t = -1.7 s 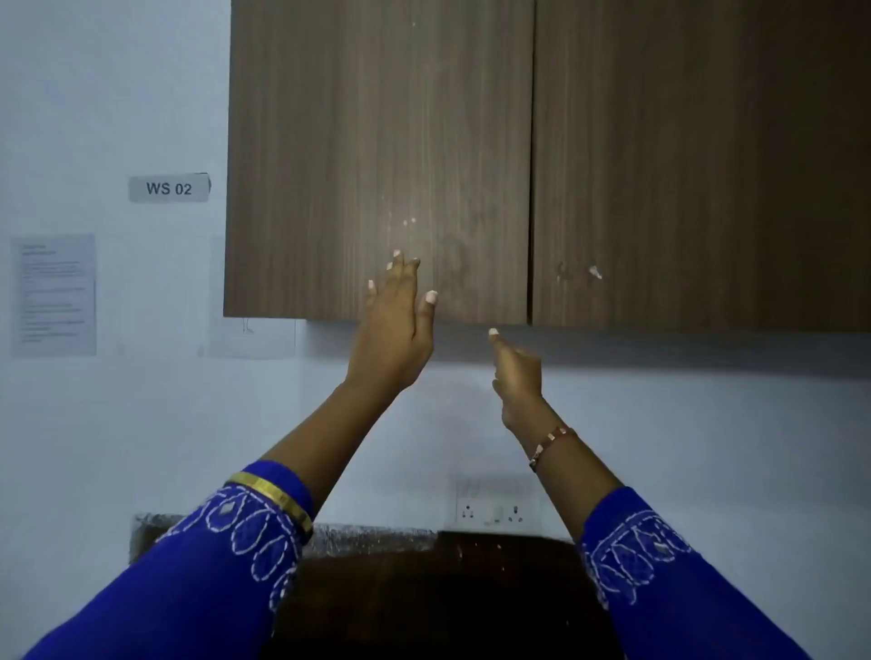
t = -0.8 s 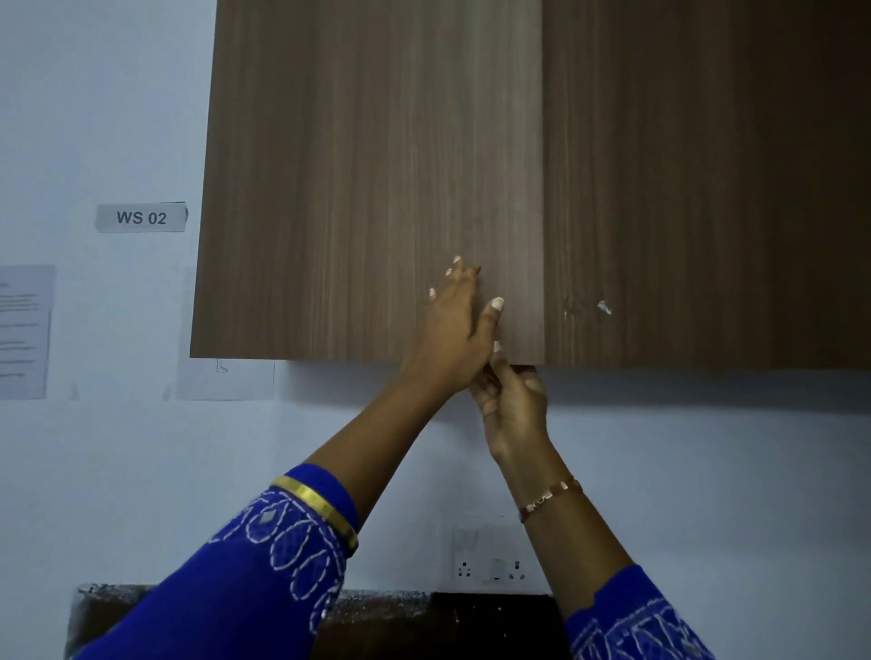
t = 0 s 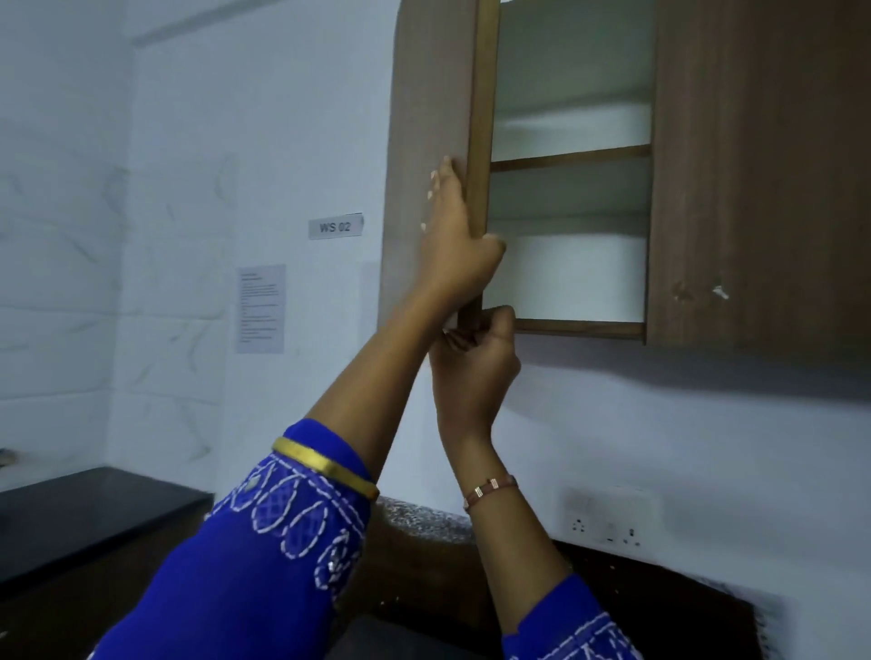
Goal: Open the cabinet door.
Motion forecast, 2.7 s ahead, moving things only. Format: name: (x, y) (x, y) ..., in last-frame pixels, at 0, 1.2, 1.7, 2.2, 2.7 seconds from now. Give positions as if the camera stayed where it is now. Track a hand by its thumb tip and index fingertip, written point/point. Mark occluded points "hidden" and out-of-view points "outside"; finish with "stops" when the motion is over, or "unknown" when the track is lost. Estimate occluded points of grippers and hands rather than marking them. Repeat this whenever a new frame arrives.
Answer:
left wooden cabinet door: (435, 163) (252, 180) (276, 211) stops
left hand: (487, 243)/(442, 158) (126, 237)/(124, 196) (261, 308)/(261, 244) (593, 381)/(589, 331) (647, 345)/(642, 313)
right hand: (434, 316)/(459, 322) (169, 322)/(185, 283) (341, 378)/(360, 334) (647, 433)/(656, 388) (722, 381)/(732, 336)

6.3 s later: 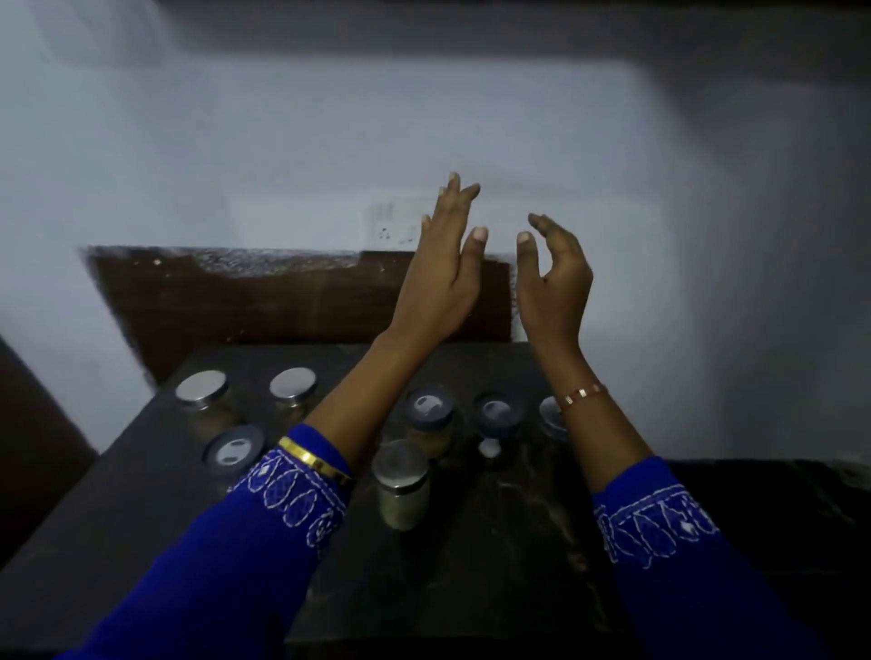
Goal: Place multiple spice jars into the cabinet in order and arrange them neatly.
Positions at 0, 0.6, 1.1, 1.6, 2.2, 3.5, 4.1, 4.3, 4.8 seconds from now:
grey-lidded garam masala jar: (237, 463) (237, 463) (237, 463) (228, 465) (207, 418) (193, 210) outside outside outside
left hand: (480, 228)/(473, 185) (220, 377)/(225, 355) (202, 421)/(205, 406) (198, 453)/(215, 445) (178, 404)/(207, 409) (150, 212)/(186, 211) outside outside outside
right hand: (531, 233)/(537, 213) (297, 383)/(309, 372) (238, 439)/(255, 413) (208, 492)/(248, 423) (195, 413)/(240, 367) (210, 197)/(221, 204) outside outside outside

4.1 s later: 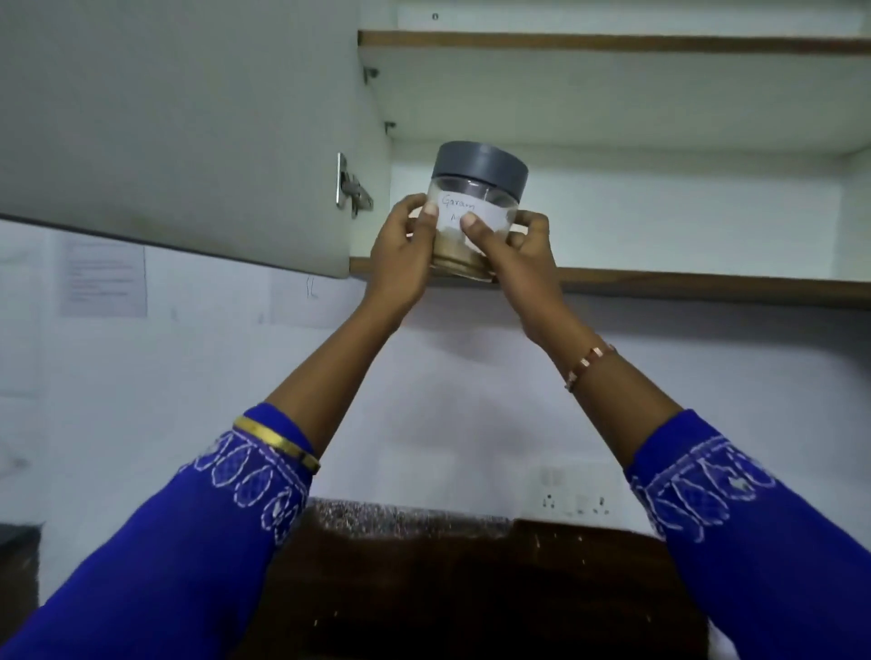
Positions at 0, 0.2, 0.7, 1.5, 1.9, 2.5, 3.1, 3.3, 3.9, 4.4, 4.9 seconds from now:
grey-lidded garam masala jar: (474, 212) (445, 195) (417, 223) (405, 228) stops
steel-lidded red chilli powder jar: outside outside outside outside outside outside outside outside (578, 566) (580, 527) (567, 341)
left hand: (429, 199)/(433, 196) (412, 189)/(414, 185) (402, 238)/(390, 216) (394, 258)/(402, 232) (421, 425)/(432, 394) outside outside outside (521, 572)/(560, 570) (538, 541)/(527, 506) (525, 358)/(512, 331)
right hand: (463, 217)/(499, 212) (436, 195)/(465, 189) (416, 230)/(446, 219) (427, 257)/(424, 243) (446, 402)/(448, 362) outside outside outside (608, 514)/(591, 480) (603, 519)/(578, 489) (594, 332)/(582, 331)

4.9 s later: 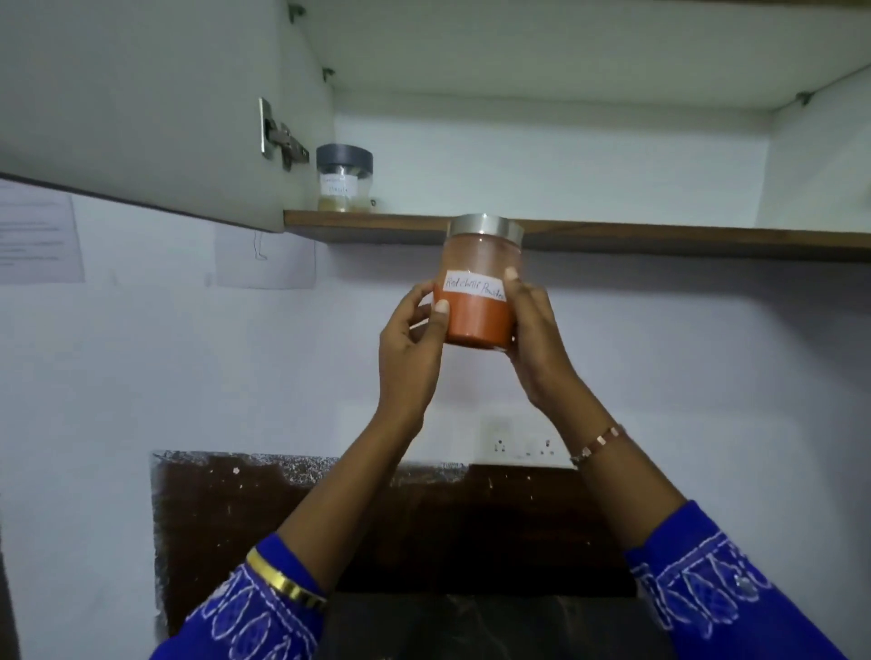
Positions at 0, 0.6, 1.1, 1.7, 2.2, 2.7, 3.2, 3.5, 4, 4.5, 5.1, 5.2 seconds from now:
steel-lidded red chilli powder jar: (478, 282) (420, 145) (405, 177) stops
left hand: (440, 299)/(432, 276) (393, 158)/(388, 138) (388, 201)/(391, 171) (388, 207)/(395, 207) (379, 199)/(380, 206) (383, 265)/(383, 244) (492, 549)/(501, 519) outside outside outside outside outside
right hand: (506, 274)/(501, 276) (419, 141)/(446, 132) (404, 190)/(425, 182) (420, 211)/(417, 209) (410, 205)/(413, 217) (437, 287)/(453, 248) (533, 589)/(560, 539) outside outside outside outside outside

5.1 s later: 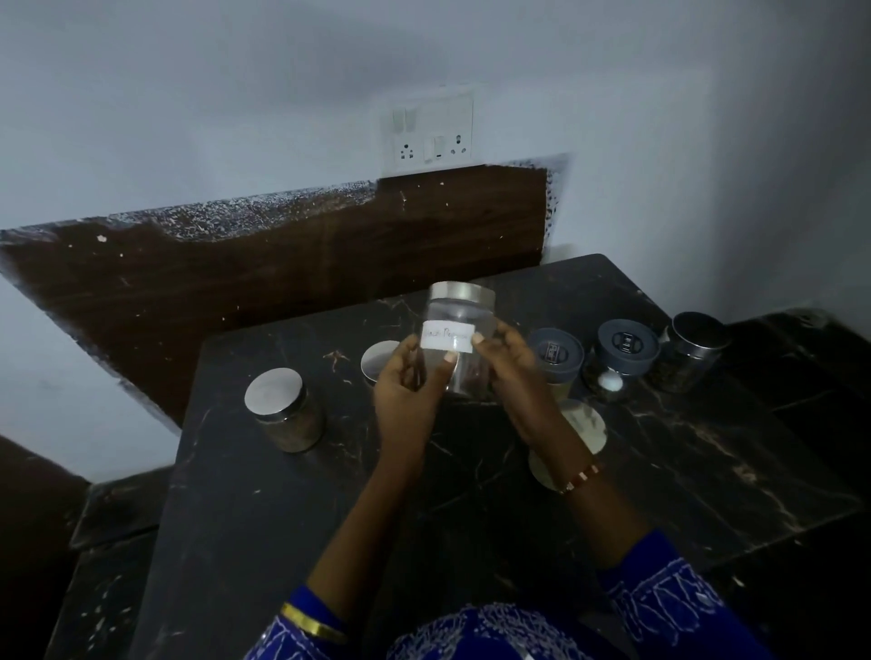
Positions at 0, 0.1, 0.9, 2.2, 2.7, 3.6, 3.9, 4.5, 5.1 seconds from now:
steel-lidded black pepper jar: (456, 340) (461, 337) (410, 257) outside outside outside stops
steel-lidded fennel jar: (572, 444) (572, 444) (572, 444) (572, 444) (572, 444) (572, 444) (572, 444) (572, 444) (555, 419)
left hand: (445, 358)/(427, 335) (434, 355)/(422, 331) (390, 292)/(393, 261) outside outside outside outside (548, 345)/(554, 329) (523, 393)/(541, 396)
right hand: (475, 337)/(474, 318) (477, 337)/(476, 320) (439, 279)/(427, 248) outside outside outside outside (551, 381)/(561, 345) (542, 423)/(559, 369)

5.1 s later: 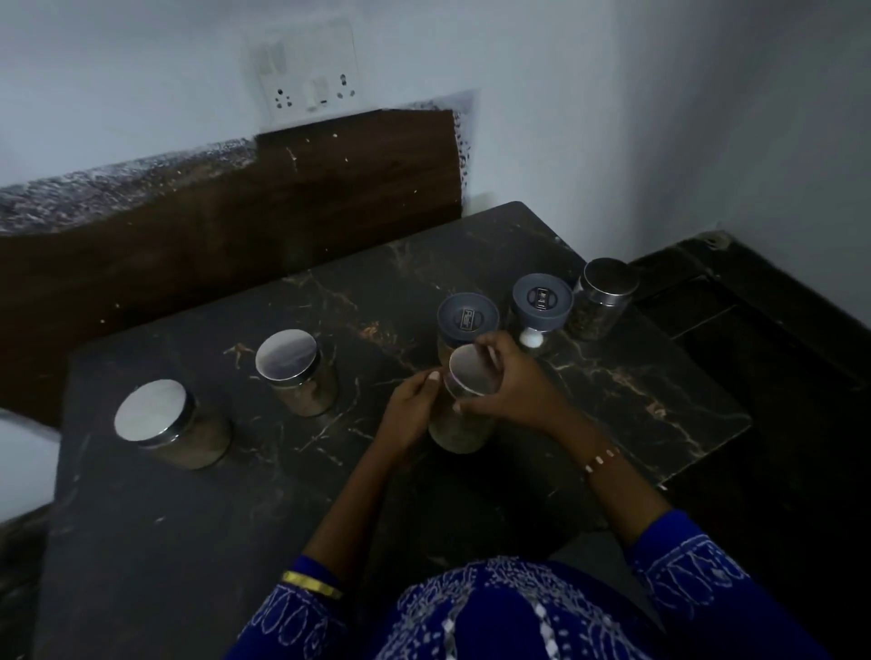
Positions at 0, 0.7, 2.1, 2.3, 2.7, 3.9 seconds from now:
steel-lidded fennel jar: (467, 399) (384, 262) hidden hidden hidden hidden
left hand: (435, 373)/(455, 372) (351, 297)/(354, 277) unknown
right hand: (456, 403)/(471, 341) (415, 256)/(408, 241) unknown

